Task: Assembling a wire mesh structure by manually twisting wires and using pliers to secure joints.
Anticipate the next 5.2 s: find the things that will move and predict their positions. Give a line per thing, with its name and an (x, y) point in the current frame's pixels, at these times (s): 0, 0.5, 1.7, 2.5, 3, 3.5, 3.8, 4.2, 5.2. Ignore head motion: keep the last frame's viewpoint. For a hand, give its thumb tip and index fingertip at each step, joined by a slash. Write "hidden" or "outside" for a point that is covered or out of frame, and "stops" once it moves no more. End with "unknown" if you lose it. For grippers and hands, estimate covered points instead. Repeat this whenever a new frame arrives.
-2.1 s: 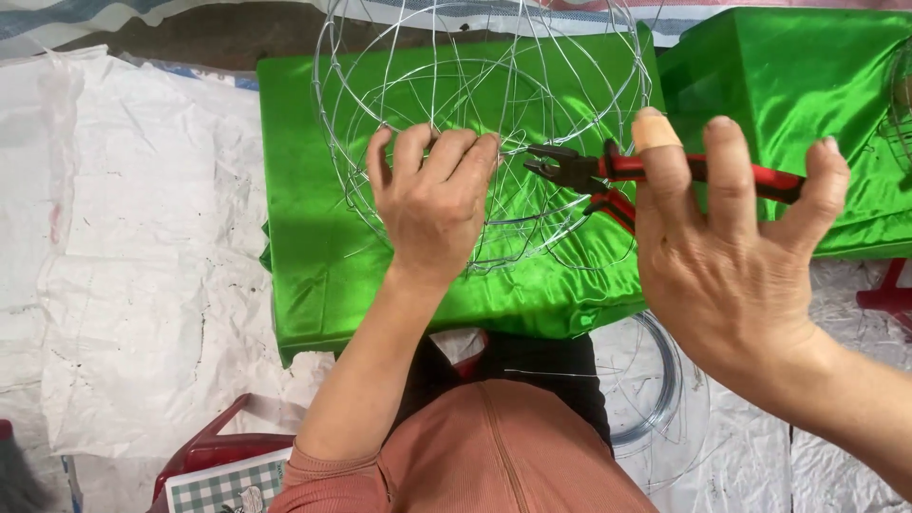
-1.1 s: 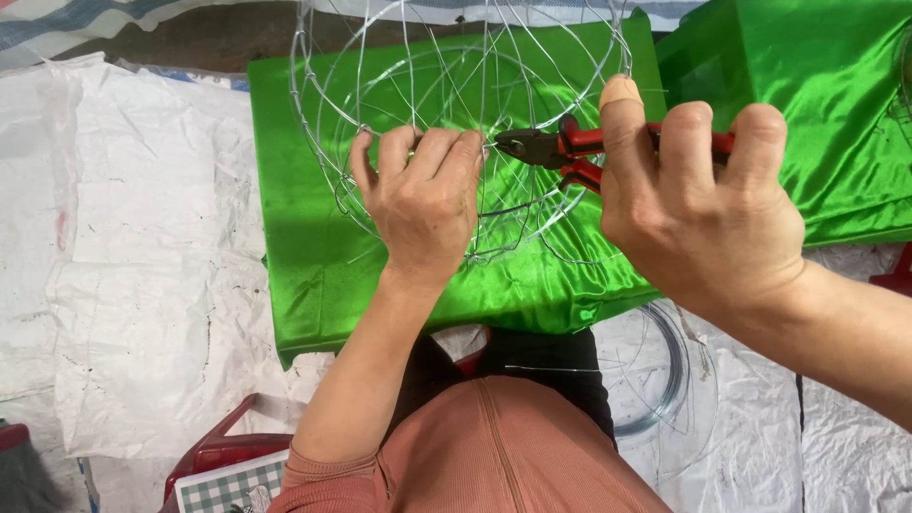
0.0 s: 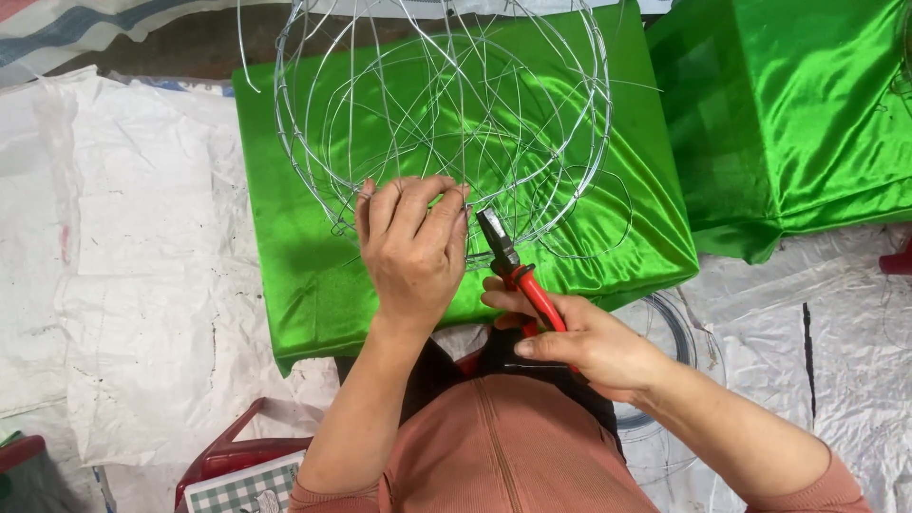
round silver wire cage frame: (443, 107) (444, 109) (449, 111) (448, 101) (450, 101) (453, 96) (453, 96) (453, 88) (456, 99)
red and black pliers: (523, 278) (518, 262) (527, 253) (541, 257) (527, 238) (654, 235) (626, 222) (624, 221) (626, 232)
left hand: (466, 202)/(463, 189) (468, 198)/(470, 194) (475, 255)/(456, 246) (475, 242)/(458, 231) (476, 242)/(462, 232) (355, 243)/(350, 220) (292, 190)/(282, 168) (326, 148)/(324, 133) (327, 159)/(304, 134)
right hand: (515, 353)/(489, 296) (499, 334)/(480, 292) (527, 315)/(496, 279) (537, 321)/(517, 283) (515, 298)/(497, 264) (615, 273)/(619, 247) (609, 252)/(630, 233) (616, 222)/(630, 195) (598, 2)/outside

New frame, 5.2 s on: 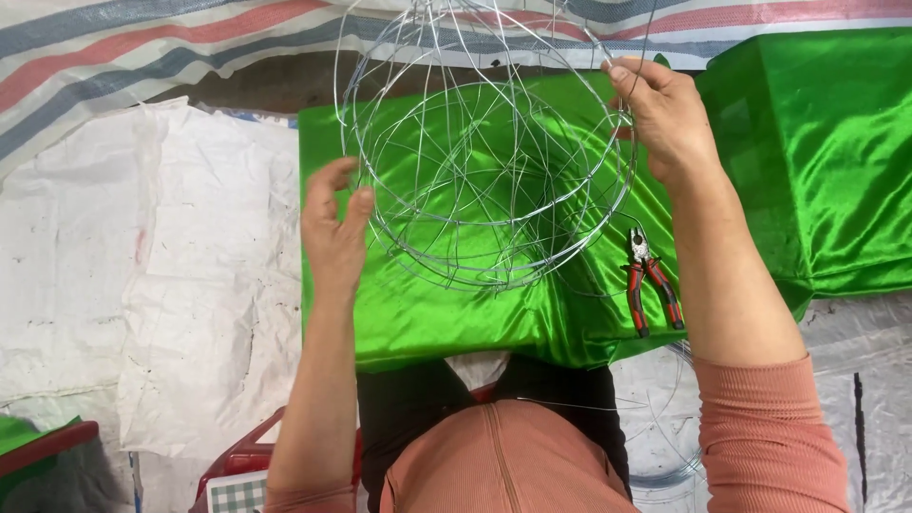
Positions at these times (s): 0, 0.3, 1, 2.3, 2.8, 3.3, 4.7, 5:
round silver wire cage frame: (489, 143) (488, 148) (488, 148) (503, 142) (494, 153) (485, 155) (476, 164) (478, 161)
left hand: (366, 190)/(351, 168) (376, 297)/(351, 278) (408, 321)/(396, 307) (368, 244)/(393, 234) (373, 252)/(396, 238) (400, 262)/(370, 258) (386, 260)/(411, 262) (392, 258)/(412, 264)
right hand: (616, 69)/(608, 64) (666, 165)/(670, 139) (558, 297)/(558, 280) (557, 283)/(529, 275) (533, 293)/(520, 281) (515, 290)/(498, 285) (477, 281)/(466, 277) (478, 265)/(468, 276)

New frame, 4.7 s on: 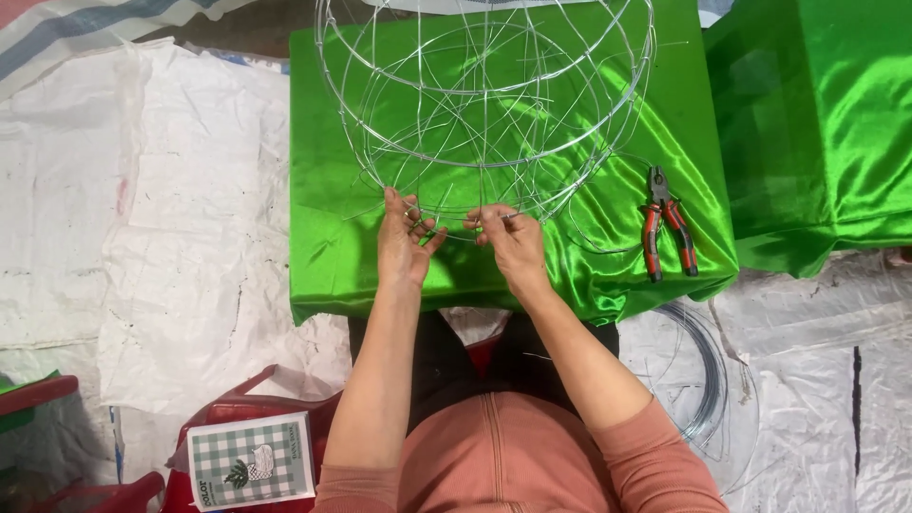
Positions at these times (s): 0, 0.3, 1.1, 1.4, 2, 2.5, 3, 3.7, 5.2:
round silver wire cage frame: (484, 93) (486, 90) (477, 89) (485, 89) (463, 92) (471, 73) (466, 84) (437, 109) (494, 113)
left hand: (384, 188)/(411, 197) (390, 185)/(411, 199) (386, 184)/(385, 202) (384, 188)/(359, 180) (306, 126)/(305, 117) (298, 101)/(295, 89) (299, 122)/(302, 111) (299, 157)/(294, 145) (344, 172)/(322, 151)
right hand: (482, 211)/(470, 210) (484, 194)/(472, 209) (477, 191)/(467, 206) (491, 202)/(474, 210) (560, 228)/(555, 211) (633, 144)/(628, 126) (656, 146)/(655, 116) (617, 101)/(620, 84) (593, 60)/(583, 30)

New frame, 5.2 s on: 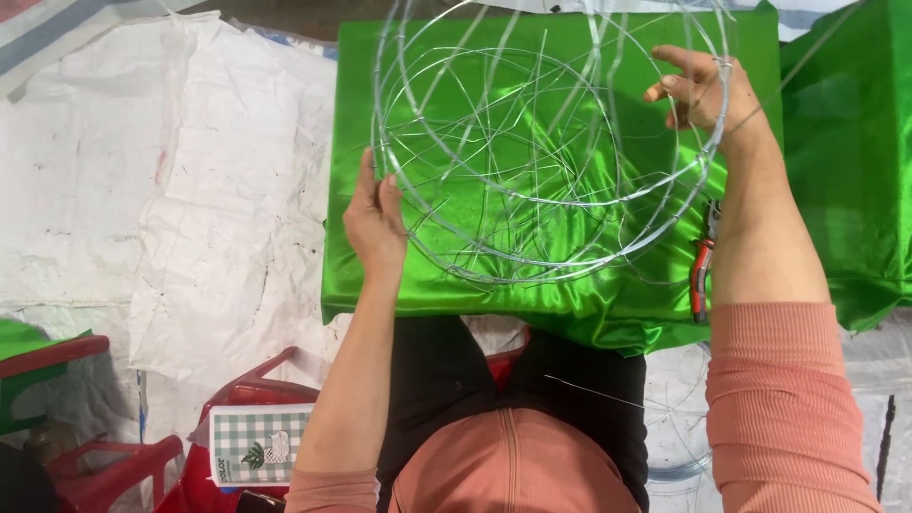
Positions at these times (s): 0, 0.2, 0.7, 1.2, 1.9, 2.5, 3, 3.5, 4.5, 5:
round silver wire cage frame: (549, 128) (566, 127) (522, 127) (516, 126) (511, 126) (525, 130) (517, 125) (546, 123) (502, 111) (489, 105)
left hand: (389, 179)/(368, 155) (400, 172)/(380, 145) (374, 172)/(357, 152) (351, 187)/(332, 166) (392, 219)/(408, 205) (413, 217)/(422, 234) (414, 213)/(420, 235) (430, 206)/(425, 234) (374, 183)/(395, 200) (350, 153)/(367, 179)
right hand: (663, 83)/(656, 49) (674, 86)/(669, 55) (659, 82)/(651, 52) (719, 94)/(749, 63) (671, 129)/(703, 66) (671, 95)/(661, 79) (665, 83)/(652, 68) (671, 81)/(662, 67) (665, 101)/(656, 98) (653, 101)/(630, 99)

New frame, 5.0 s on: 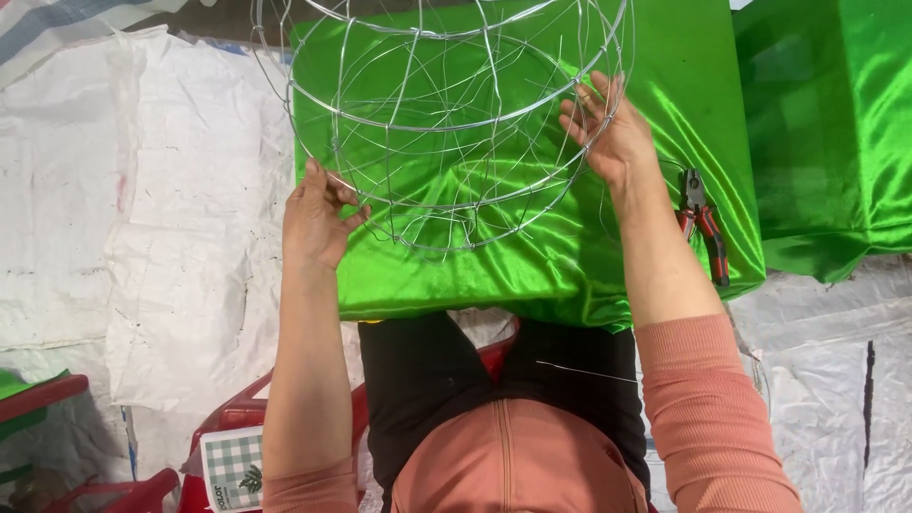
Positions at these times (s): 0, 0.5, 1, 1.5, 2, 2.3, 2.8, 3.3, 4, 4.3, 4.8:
round silver wire cage frame: (449, 97) (445, 95) (443, 97) (442, 97) (435, 89) (449, 84) (452, 80) (470, 88) (472, 83) (468, 90) (469, 80)
left hand: (311, 160)/(333, 185) (309, 164)/(338, 184) (309, 163)/(336, 178) (304, 160)/(335, 174) (304, 176)/(329, 173) (329, 201)/(313, 182) (369, 204)/(302, 174) (376, 198)/(350, 171) (375, 184)/(284, 115) (370, 192)/(297, 130) (369, 183)/(293, 121)
right hand: (612, 78)/(589, 79) (606, 84)/(581, 91) (612, 86)/(591, 98) (614, 98)/(590, 107) (604, 112)/(597, 109) (626, 110)/(633, 94) (608, 117)/(635, 61) (615, 139)/(637, 90) (615, 140)/(636, 89) (612, 140)/(634, 88) (614, 133)/(636, 84)

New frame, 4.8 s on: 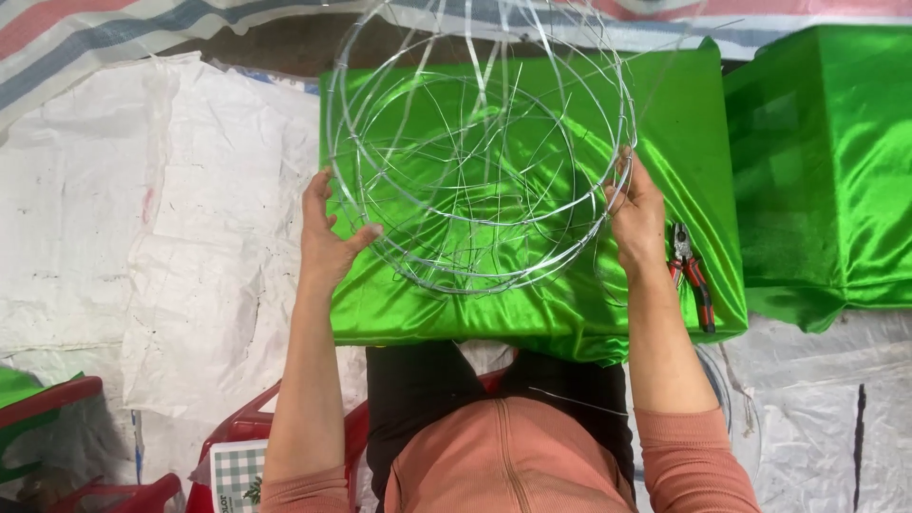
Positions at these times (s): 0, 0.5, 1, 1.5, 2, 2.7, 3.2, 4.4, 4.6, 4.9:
round silver wire cage frame: (480, 143) (481, 141) (476, 133) (494, 121) (539, 130) (540, 128) (554, 131) (541, 134) stops
left hand: (387, 229)/(323, 172) (360, 159)/(310, 119) (366, 185)/(314, 156) (462, 236)/(371, 203) (406, 255)/(391, 228) (421, 229)/(418, 221) (443, 246)/(445, 241) (457, 256)/(453, 238) (458, 258)/(457, 246) (455, 255)/(462, 250)
right hand: (610, 191)/(630, 150) (636, 141)/(643, 107) (644, 85)/(641, 59) (621, 228)/(641, 194) (635, 194)/(638, 172) (474, 297)/(465, 269) (478, 262)/(474, 259) (469, 267)/(480, 272) stops

